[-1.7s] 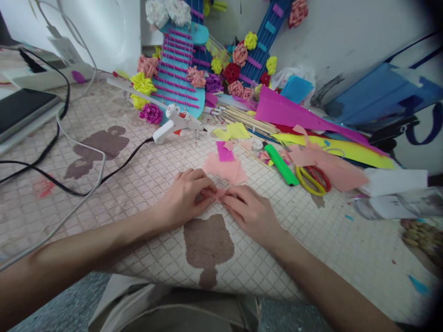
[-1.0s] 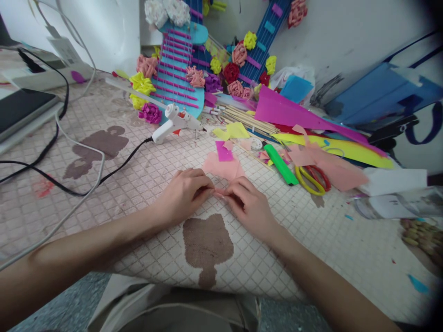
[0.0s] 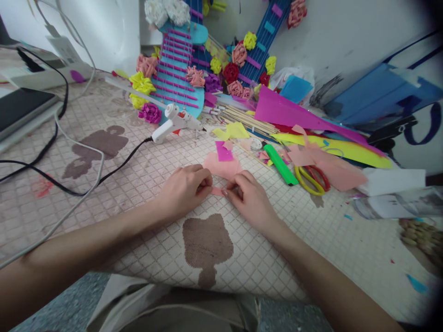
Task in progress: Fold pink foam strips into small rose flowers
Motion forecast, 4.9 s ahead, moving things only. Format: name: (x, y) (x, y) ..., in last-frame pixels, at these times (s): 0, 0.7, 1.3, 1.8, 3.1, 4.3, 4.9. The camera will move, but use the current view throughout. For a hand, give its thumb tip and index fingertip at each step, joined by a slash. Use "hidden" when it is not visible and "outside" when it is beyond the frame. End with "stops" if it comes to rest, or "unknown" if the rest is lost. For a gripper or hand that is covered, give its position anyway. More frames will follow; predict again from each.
folded pink paper piece: (218, 192) (231, 182) (229, 181) (227, 179) (230, 175) stops
left hand: (207, 187)/(207, 189) (225, 178)/(224, 182) (222, 176)/(221, 180) (220, 174)/(219, 179) (222, 177)/(218, 171) (229, 175)/(223, 169) (227, 178)/(217, 180)
right hand: (228, 190)/(228, 192) (235, 177)/(232, 180) (239, 176)/(232, 183) (239, 177)/(232, 186) (240, 179)/(241, 185) (242, 181)/(241, 187) (242, 182)/(240, 184)

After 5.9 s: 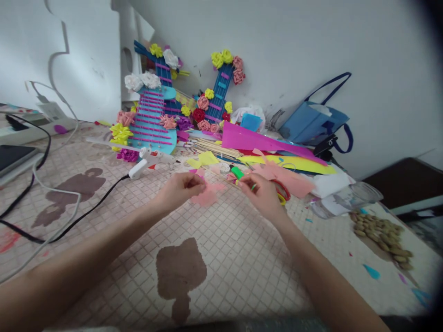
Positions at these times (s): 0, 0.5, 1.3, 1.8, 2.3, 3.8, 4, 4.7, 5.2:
folded pink paper piece: (234, 182) (242, 172) hidden hidden hidden hidden hidden hidden hidden
pink paper square: (207, 196) (207, 196) (207, 196) (207, 196) (193, 193) (189, 216) stops
left hand: (207, 188)/(205, 190) (236, 174)/(234, 174) (232, 176)/(229, 172) (186, 185)/(187, 186) (179, 195)/(182, 192) (174, 223)/(180, 223) (174, 223)/(177, 229) (179, 223)/(181, 227) (182, 222)/(183, 227)
right hand: (238, 186)/(238, 186) (246, 184)/(249, 180) (246, 187)/(249, 182) (228, 195)/(226, 195) (210, 197)/(205, 199) (202, 227)/(198, 231) (202, 228)/(197, 230) (195, 226)/(195, 228) (194, 224)/(192, 227)

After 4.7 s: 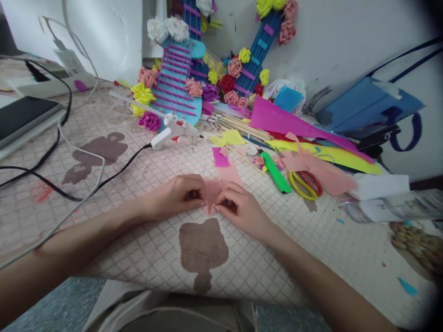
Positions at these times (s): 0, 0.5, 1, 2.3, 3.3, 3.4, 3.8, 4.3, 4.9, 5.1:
left hand: (203, 201)/(204, 205) (205, 200)/(206, 205) (207, 200)/(208, 202) (209, 201)/(208, 202) (207, 215)/(210, 203) (208, 209)/(209, 205) (207, 203)/(208, 202) stops
right hand: (219, 206)/(218, 209) (217, 204)/(215, 207) (217, 204)/(215, 207) (217, 204)/(214, 206) (215, 212)/(214, 204) (217, 206)/(214, 201) (217, 203)/(215, 204) (218, 203)/(214, 205) (206, 214)/(212, 205) (207, 211)/(212, 205)

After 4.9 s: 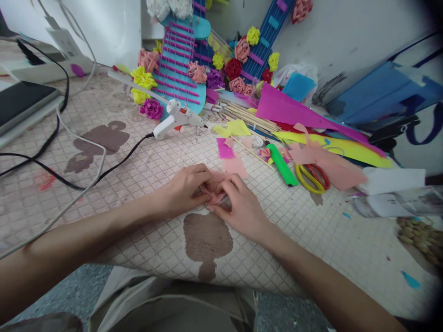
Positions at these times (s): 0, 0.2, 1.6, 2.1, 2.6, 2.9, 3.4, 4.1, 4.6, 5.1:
pink paper square: (215, 189) (215, 189) (217, 187) (215, 186) (213, 185) (216, 186) (221, 165) (220, 186) (222, 192) (223, 193)
left hand: (210, 195)/(212, 195) (211, 195)/(212, 194) (218, 200)/(214, 186) (218, 199)/(215, 186) (201, 174)/(202, 168) (209, 179)/(209, 174) (219, 166)/(213, 173) (205, 185)/(211, 185) (210, 193)/(212, 196) (212, 196)/(212, 200)
right hand: (210, 205)/(217, 196) (212, 203)/(216, 196) (221, 193)/(220, 188) (217, 195)/(221, 186) (216, 196)/(221, 187) (225, 185)/(228, 181) (220, 193)/(220, 186) (237, 191)/(225, 191) (234, 204)/(229, 206) (236, 204)/(233, 206)

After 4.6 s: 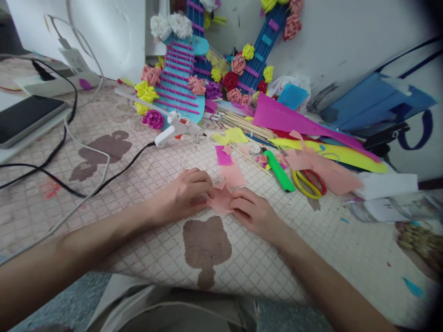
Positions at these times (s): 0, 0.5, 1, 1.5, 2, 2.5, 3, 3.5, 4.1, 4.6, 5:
left hand: (209, 200)/(211, 202) (211, 202)/(212, 207) (217, 204)/(215, 203) (217, 204)/(217, 205) (213, 206)/(212, 208) (215, 203)/(211, 205) stops

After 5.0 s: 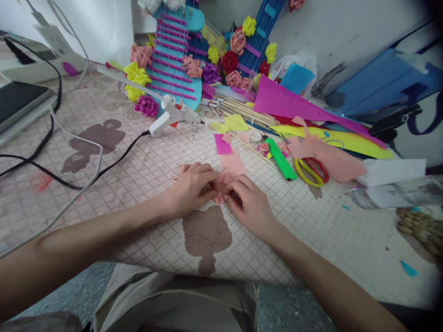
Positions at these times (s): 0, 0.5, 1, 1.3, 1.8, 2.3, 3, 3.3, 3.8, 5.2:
left hand: (216, 191)/(215, 191) (218, 195)/(217, 193) (220, 204)/(219, 191) (215, 194)/(215, 192) (215, 193)/(213, 193) (216, 193)/(214, 193) (215, 191)/(214, 192) (215, 191)/(214, 192) (217, 193)/(217, 192) (217, 195)/(217, 197)
right hand: (230, 196)/(226, 198) (226, 199)/(226, 198) (224, 207)/(224, 197) (229, 198)/(226, 196) (229, 196)/(227, 198) (229, 196)/(228, 198) (230, 195)/(228, 199) (229, 195)/(228, 197) (225, 200)/(224, 199) (239, 195)/(233, 193)

